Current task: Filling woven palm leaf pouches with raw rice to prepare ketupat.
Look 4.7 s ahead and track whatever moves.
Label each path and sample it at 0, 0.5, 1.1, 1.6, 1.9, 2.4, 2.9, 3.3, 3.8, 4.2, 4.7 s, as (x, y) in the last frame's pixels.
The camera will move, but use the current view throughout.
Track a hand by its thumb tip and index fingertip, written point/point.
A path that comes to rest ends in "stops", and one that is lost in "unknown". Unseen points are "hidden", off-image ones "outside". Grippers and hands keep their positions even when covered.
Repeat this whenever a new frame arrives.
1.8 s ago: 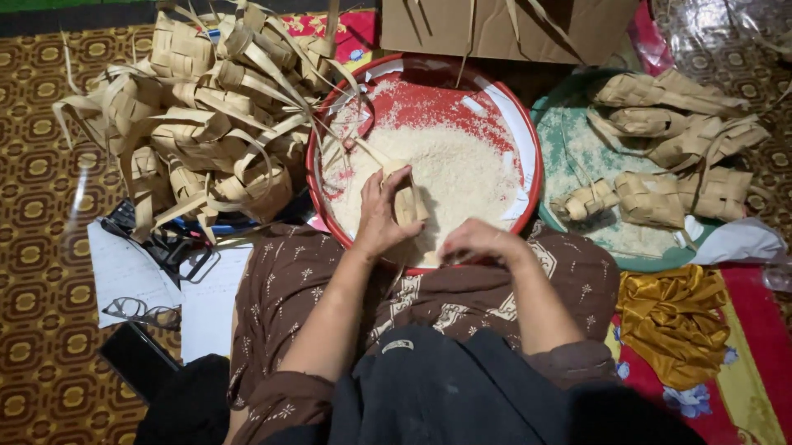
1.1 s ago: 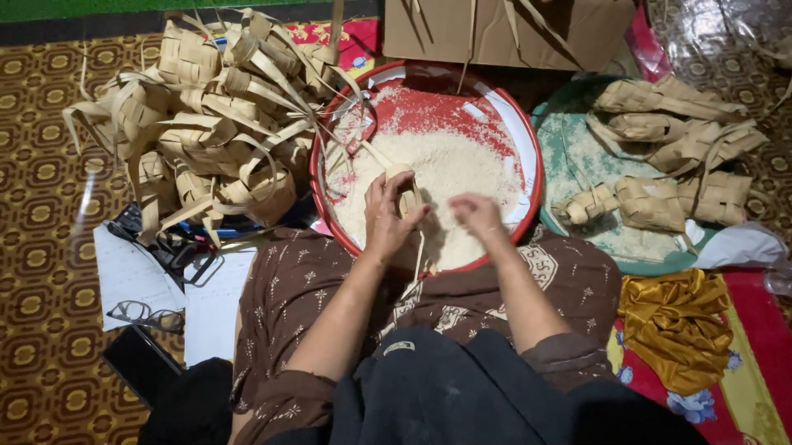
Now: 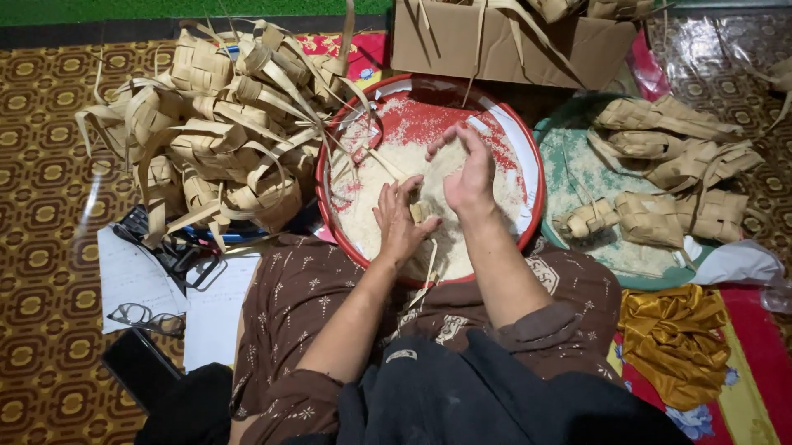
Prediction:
left hand: (440, 222)/(419, 179) (440, 222)/(419, 179) (441, 222)/(420, 179) (442, 222)/(420, 180) (443, 222)/(420, 179) (443, 222)/(422, 179) (442, 222)/(420, 178) (443, 223)/(421, 179) (440, 220)/(407, 172) (432, 226)/(402, 180) (433, 228)/(400, 179)
right hand: (461, 127)/(449, 138) (484, 150)/(464, 150) (473, 197)/(462, 200) (473, 122)/(455, 130) (470, 122)/(450, 136) (443, 202)/(460, 205) (471, 167)/(456, 168) (468, 121)/(453, 131) (416, 213)/(415, 202) (411, 232)/(410, 219) (412, 220)/(411, 213)

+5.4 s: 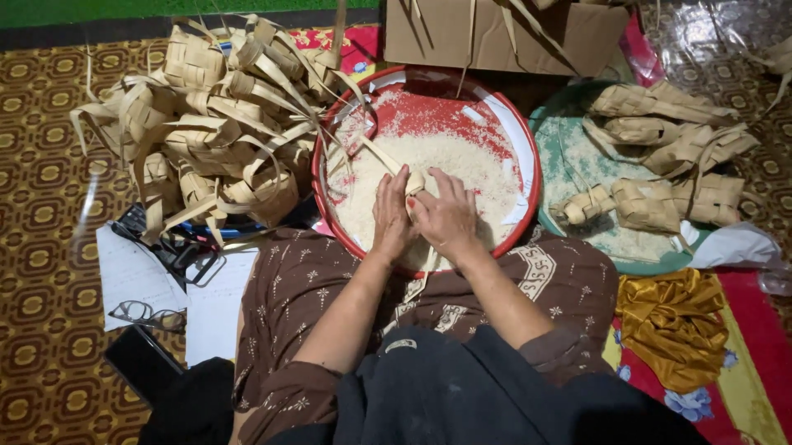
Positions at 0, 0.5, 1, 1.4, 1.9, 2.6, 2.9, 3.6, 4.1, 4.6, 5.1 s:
woven palm leaf pouch: (413, 193) (411, 195) (411, 192) (414, 192) (413, 185) (431, 180) (436, 179) (445, 186) (442, 183) (449, 181) (436, 187)
left hand: (429, 218)/(405, 169) (422, 214)/(395, 170) (427, 222)/(394, 168) (429, 226)/(403, 173) (434, 232)/(400, 175) (442, 225)/(387, 162) (444, 219)/(407, 154) (466, 213)/(435, 155) (463, 214)/(427, 152) (464, 216)/(445, 147) (450, 222)/(428, 154)
right hand: (410, 201)/(420, 201) (409, 209)/(409, 201) (406, 221)/(409, 205) (408, 218)/(409, 204) (411, 205)/(412, 193) (444, 168)/(446, 166) (454, 176)/(444, 178) (456, 166)/(457, 180) (470, 182)/(465, 191) (456, 164)/(445, 168) (445, 163)/(430, 175)

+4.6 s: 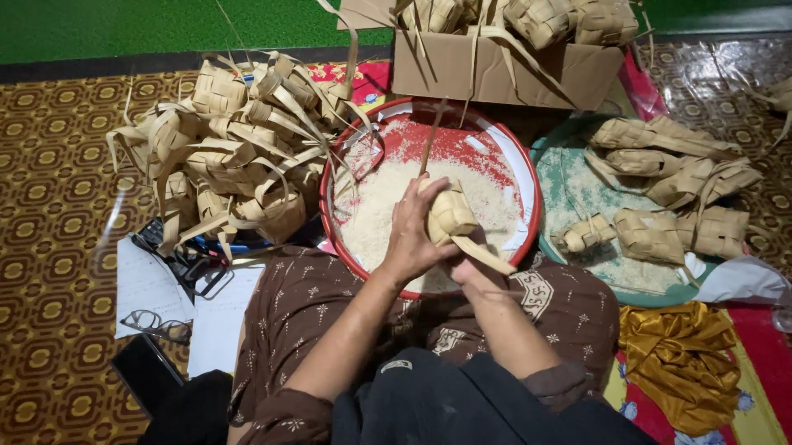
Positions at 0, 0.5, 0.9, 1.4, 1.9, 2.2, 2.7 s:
woven palm leaf pouch: (450, 214) (438, 218) (434, 213) (418, 212) (421, 219) (416, 219) (430, 227)
left hand: (463, 248)/(446, 182) (451, 253)/(430, 187) (408, 228)/(417, 194) (427, 228)/(411, 192) (421, 198)/(425, 182) (428, 234)/(413, 201) (424, 213)/(414, 224)
right hand: (458, 197)/(448, 201) (448, 196)/(433, 207) (449, 202)/(443, 191) (430, 226)/(424, 197) (425, 232)/(424, 207) (424, 220)/(422, 212) (438, 214)/(432, 206)

